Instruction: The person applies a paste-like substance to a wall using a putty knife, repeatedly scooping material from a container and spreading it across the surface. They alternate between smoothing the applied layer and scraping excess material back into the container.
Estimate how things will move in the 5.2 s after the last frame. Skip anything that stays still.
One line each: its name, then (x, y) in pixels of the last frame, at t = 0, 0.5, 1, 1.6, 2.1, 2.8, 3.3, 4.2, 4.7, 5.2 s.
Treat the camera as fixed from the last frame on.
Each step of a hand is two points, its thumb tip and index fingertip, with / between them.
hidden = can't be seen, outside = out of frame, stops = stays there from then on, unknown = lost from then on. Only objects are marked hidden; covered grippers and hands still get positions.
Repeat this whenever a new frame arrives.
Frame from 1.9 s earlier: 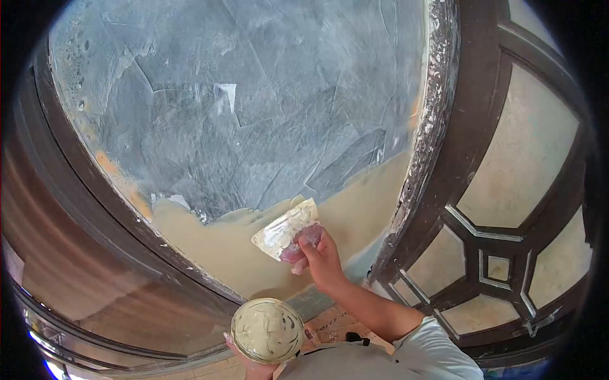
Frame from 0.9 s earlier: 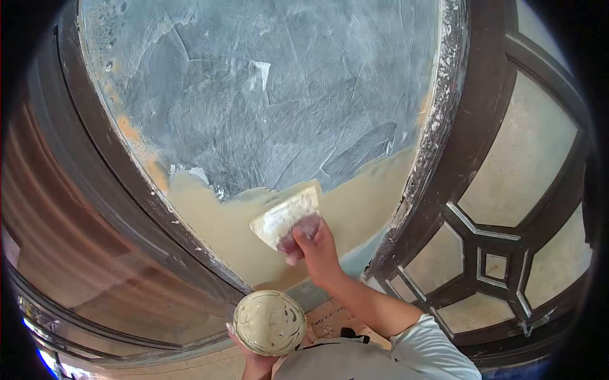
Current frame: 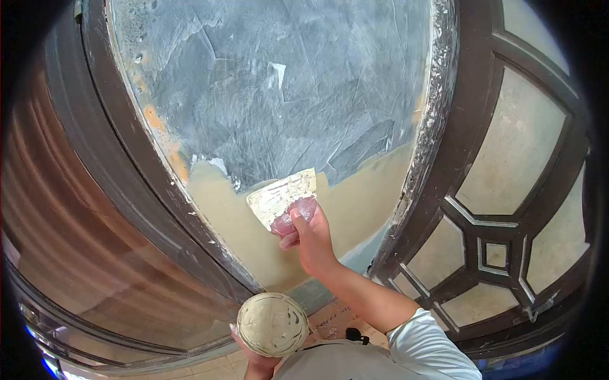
putty knife with reddish handle: (285, 201) (283, 203) (313, 263) (289, 196) (307, 270) (303, 190) (319, 265) (316, 261) (295, 201) (306, 280)
right hand: (294, 212)/(293, 204) (291, 212)/(292, 208) (317, 267)/(318, 264) (298, 205)/(299, 194) (313, 272)/(315, 271) (313, 197)/(309, 191) (323, 267)/(324, 266) (320, 266)/(319, 265) (305, 215)/(306, 207) (311, 280)/(312, 279)

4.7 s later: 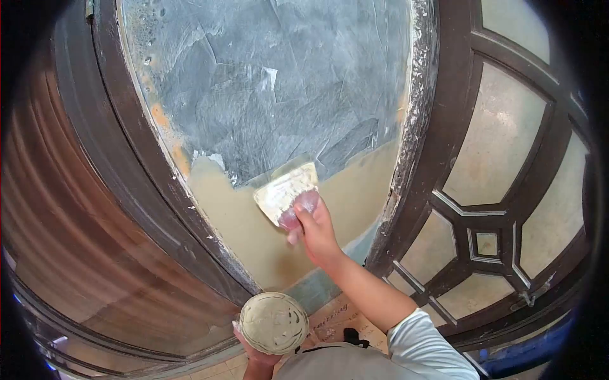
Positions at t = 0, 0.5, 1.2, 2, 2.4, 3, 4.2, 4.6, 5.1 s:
putty knife with reddish handle: (288, 195) (301, 276) (269, 205) (255, 202) (286, 264) (288, 184) (298, 194) (319, 262) (326, 288)
round tub of beige putty: (273, 323) (265, 329) (259, 332) (260, 334) (261, 333) (280, 327) (293, 324) (292, 322) (293, 310)
left hand: (232, 326)/(263, 305) (225, 331)/(255, 310) (219, 336)/(252, 313) (222, 338)/(249, 316) (222, 338)/(249, 317) (240, 331)/(272, 307) (253, 332)/(282, 305) (253, 328)/(279, 302) (251, 320)/(279, 288)
right hand: (298, 207)/(298, 200) (306, 277)/(307, 275) (277, 216)/(278, 210) (262, 213)/(267, 205) (290, 271)/(291, 269) (297, 194)/(298, 187) (307, 206)/(307, 200) (326, 265)/(326, 262) (324, 278)/(320, 278)

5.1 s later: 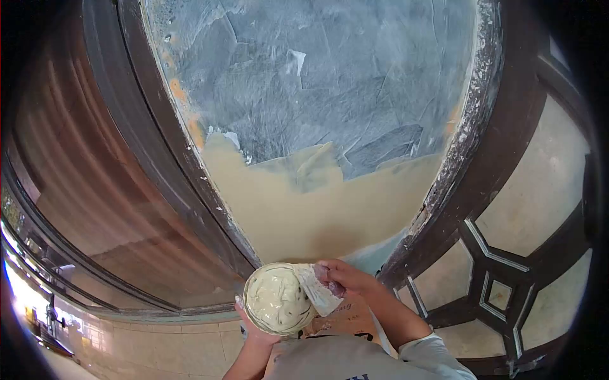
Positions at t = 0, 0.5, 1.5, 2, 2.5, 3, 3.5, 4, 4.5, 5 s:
putty knife with reddish handle: (319, 288) (339, 256) (368, 235) (379, 228) (364, 239) (358, 237) (362, 238) (326, 193) (354, 193) (302, 179)
round tub of beige putty: (278, 299) (288, 299) (326, 281) (325, 283) (331, 286) (340, 293) (328, 290) (282, 297) (249, 297) (248, 296)
left hand: (235, 296)/(272, 274) (242, 300)/(279, 273) (288, 300)/(315, 258) (280, 290)/(313, 258) (327, 304)/(317, 267) (351, 304)/(315, 273) (326, 311)/(310, 278) (268, 314)/(272, 285) (231, 310)/(246, 288) (227, 308)/(248, 286)
right hand: (320, 277)/(317, 277) (347, 253)/(345, 248) (384, 249)/(383, 240) (391, 242)/(392, 231) (379, 260)/(378, 251) (377, 256)/(375, 248) (373, 244)/(374, 235) (336, 187)/(347, 175) (364, 193)/(366, 187) (313, 191)/(311, 184)

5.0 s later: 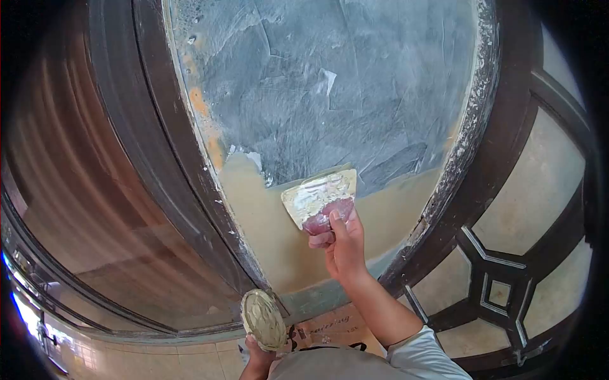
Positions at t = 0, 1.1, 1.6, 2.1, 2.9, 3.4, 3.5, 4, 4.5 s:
putty knife with reddish handle: (322, 200) (307, 200) (308, 269) (331, 193) (318, 299) (340, 274) (350, 274) (364, 252) (373, 257)
round tub of beige putty: (264, 320) (266, 326) (261, 327) (266, 325) (267, 322) (288, 327) (287, 324) (311, 318) (342, 306)
left hand: (245, 334)/(260, 309) (245, 338)/(262, 314) (240, 338)/(257, 316) (244, 335)/(262, 312) (229, 326)/(261, 301) (243, 334)/(278, 302) (241, 335)/(281, 299) (271, 335)/(300, 296) (320, 328)/(327, 287)
right hand: (334, 212)/(330, 205) (316, 214)/(315, 207) (315, 271)/(316, 270) (339, 204)/(335, 199) (322, 296)/(318, 293) (348, 275)/(344, 271) (357, 274)/(353, 269) (376, 256)/(374, 251) (386, 277)/(385, 268)

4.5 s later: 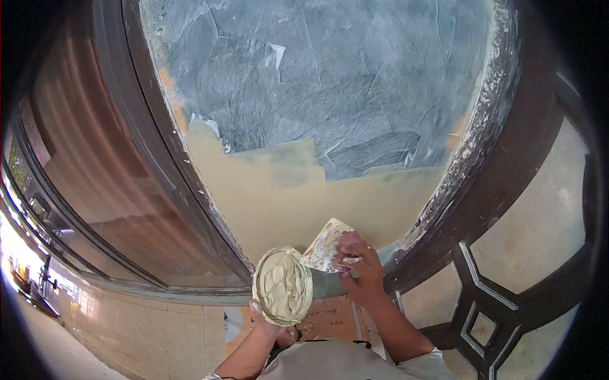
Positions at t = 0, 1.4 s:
putty knife with reddish handle: (331, 246) (313, 239)
round tub of beige putty: (283, 286) (297, 293)
left hand: (247, 299)/(279, 264) (257, 279)/(293, 266)
right hand: (343, 271)/(341, 261) (325, 268)/(323, 265)

